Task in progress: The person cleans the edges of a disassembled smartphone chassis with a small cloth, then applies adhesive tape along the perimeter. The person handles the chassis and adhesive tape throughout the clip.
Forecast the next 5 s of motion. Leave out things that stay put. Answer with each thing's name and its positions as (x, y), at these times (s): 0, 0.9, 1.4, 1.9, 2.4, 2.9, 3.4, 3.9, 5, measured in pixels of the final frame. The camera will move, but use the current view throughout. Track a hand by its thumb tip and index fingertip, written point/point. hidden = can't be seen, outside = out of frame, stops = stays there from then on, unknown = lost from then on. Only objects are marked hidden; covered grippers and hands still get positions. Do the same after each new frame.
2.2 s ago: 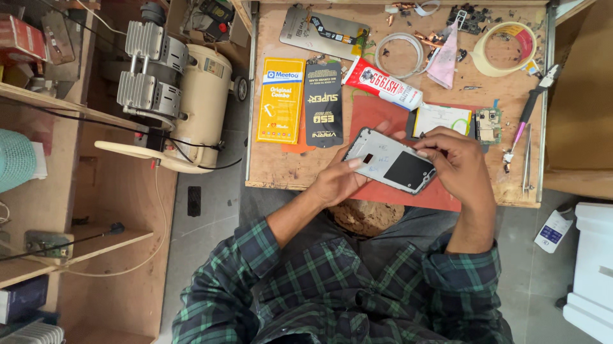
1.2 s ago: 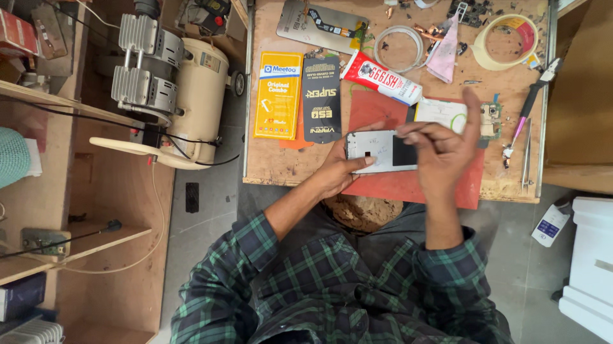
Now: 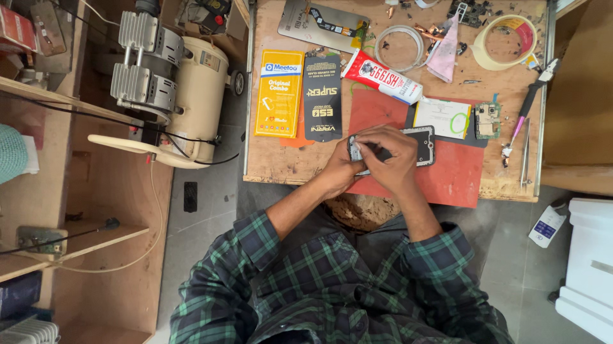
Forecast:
small thin metal scraper blade: (355, 141) (383, 133) (389, 132) (381, 131) (373, 130) (413, 118) (394, 124) (390, 126) (398, 121)
left hand: (371, 162)/(377, 139) (371, 161)/(378, 137) (375, 160)/(379, 145) (372, 162)/(379, 143) (373, 160)/(377, 127) stops
right hand: (359, 143)/(359, 137) (380, 132)/(386, 130) (385, 129)/(388, 131) (357, 144)/(362, 142) (377, 133)/(381, 132) (411, 120)/(416, 118) (402, 124)/(404, 123) stops

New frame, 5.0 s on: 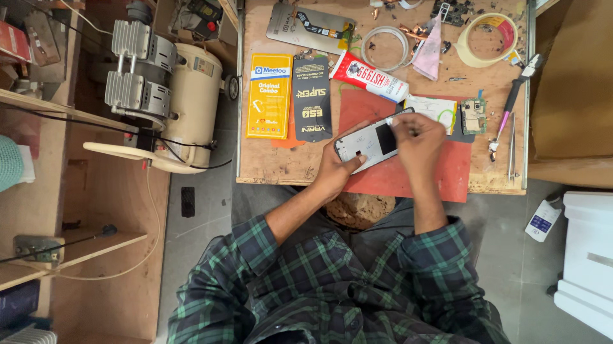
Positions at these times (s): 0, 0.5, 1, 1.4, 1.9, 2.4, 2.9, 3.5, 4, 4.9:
small thin metal scraper blade: (390, 120) hidden hidden hidden hidden hidden (372, 128) (373, 130) (403, 116) (403, 119)
right hand: (393, 120)/(393, 120) (386, 125)/(387, 124) (387, 125)/(388, 125) (393, 123)/(389, 122) (388, 126)/(387, 124) (382, 126)/(385, 127) (381, 124)/(384, 130) (383, 124)/(384, 129) (392, 121)/(393, 126) (407, 120)/(406, 119)

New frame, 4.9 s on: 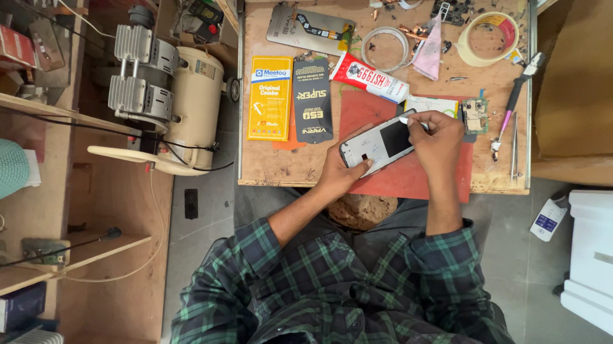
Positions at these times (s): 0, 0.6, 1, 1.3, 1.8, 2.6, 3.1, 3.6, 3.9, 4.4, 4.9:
silver and black smartphone chassis: (382, 143) (381, 144) (420, 223) (379, 160) (368, 154) stops
small thin metal scraper blade: (404, 119) (476, 122) (545, 125) (498, 109) (403, 123) (401, 120) (402, 118) (390, 126) (371, 137) (386, 128) hidden
left hand: (372, 163)/(372, 127) (370, 164)/(371, 128) (375, 251)/(385, 208) (366, 178)/(366, 141) (350, 176)/(358, 133) (356, 167)/(359, 139) (357, 166)/(359, 138) stops
right hand: (408, 121)/(407, 119) (402, 124)/(400, 122) (530, 112)/(533, 113) (509, 105)/(506, 112) (406, 116)/(406, 112) (404, 118)/(410, 119) (401, 118)/(407, 119) (402, 123)/(400, 121) (389, 131)/(383, 130) (385, 129)/(384, 127) (371, 141)/(368, 140)

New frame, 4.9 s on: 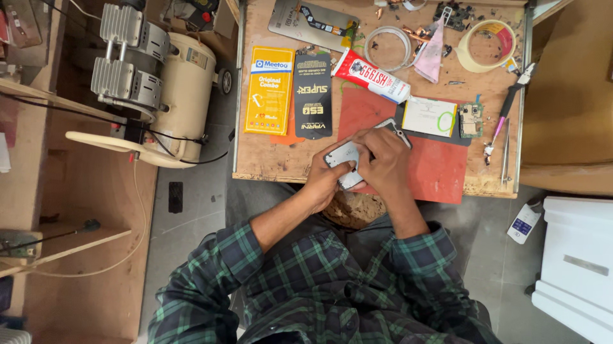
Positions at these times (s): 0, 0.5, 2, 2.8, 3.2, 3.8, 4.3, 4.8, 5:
silver and black smartphone chassis: (367, 154) (366, 155) (372, 158) (374, 157) (427, 234) (374, 170) (362, 175) stops
small thin metal scraper blade: hidden hidden (346, 147) (334, 156) (358, 146) (399, 129) (370, 138) (352, 144) (352, 145)
left hand: (355, 163)/(357, 137) (353, 168)/(356, 142) (353, 165)/(358, 152) (352, 165)/(361, 149) (379, 260)/(395, 230) (358, 196)/(370, 156) (359, 182)/(371, 148) stops
right hand: (367, 141)/(364, 139) (364, 137)/(368, 136) (347, 146)/(354, 143) (341, 152)/(348, 150) (525, 127)/(533, 129) (401, 125)/(406, 121) (373, 138)/(378, 134) (355, 144)/(360, 139) (355, 145)/(362, 140)

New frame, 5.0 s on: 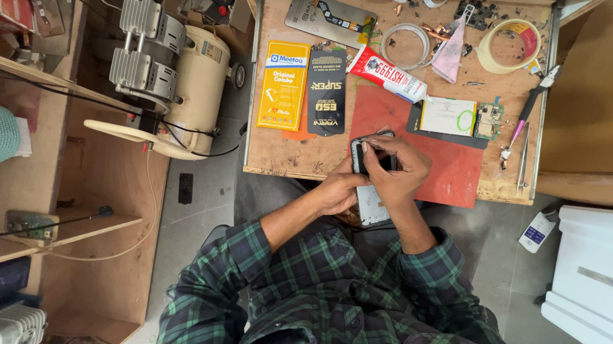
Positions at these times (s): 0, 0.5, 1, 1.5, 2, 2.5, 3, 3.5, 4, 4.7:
silver and black smartphone chassis: (374, 178) (373, 178) (374, 175) (373, 175) (374, 176) (374, 175) (394, 229) (369, 160) stops
small thin metal scraper blade: (364, 143) (357, 150) (352, 152) (366, 147) (362, 150) (444, 158) (555, 168) (377, 125) (369, 122) hidden
left hand: (369, 181)/(378, 149) (370, 183)/(380, 149) (373, 177)/(378, 146) (372, 179)/(377, 152) (371, 183)/(378, 156) (372, 185)/(382, 155) (391, 250)/(410, 190) (368, 149)/(369, 112) stops
right hand: (367, 144)/(374, 139) (361, 149)/(369, 149) (357, 153)/(365, 156) (365, 149)/(375, 153) (362, 152)/(373, 155) (374, 151)/(372, 152) (542, 150)/(555, 157) (383, 126)/(389, 120) (373, 123)/(377, 118) (387, 131)/(379, 122)

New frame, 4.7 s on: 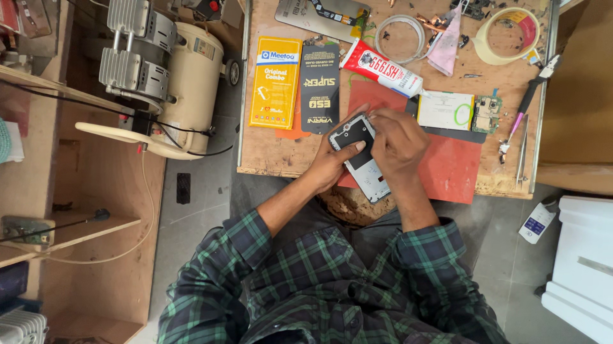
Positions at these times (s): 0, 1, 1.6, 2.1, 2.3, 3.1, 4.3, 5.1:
silver and black smartphone chassis: (365, 158) (366, 158) (367, 158) (367, 158) (367, 159) (394, 207) (383, 139) (383, 134)
small thin metal scraper blade: hidden hidden (349, 132) (348, 133) (375, 129) (508, 107) (476, 95) (368, 131)
left hand: (365, 147)/(365, 109) (366, 149)/(366, 108) (365, 147)/(367, 107) (364, 145)/(367, 107) (366, 150)/(368, 107) (395, 226)/(392, 159) (372, 162)/(375, 118) (371, 160)/(372, 110)
right hand: (384, 126)/(374, 117) (372, 129)/(364, 125) (354, 132)/(361, 132) (352, 134)/(357, 134) (360, 126)/(364, 128) (494, 112)/(523, 99) (464, 104)/(464, 89) (366, 132)/(370, 126)

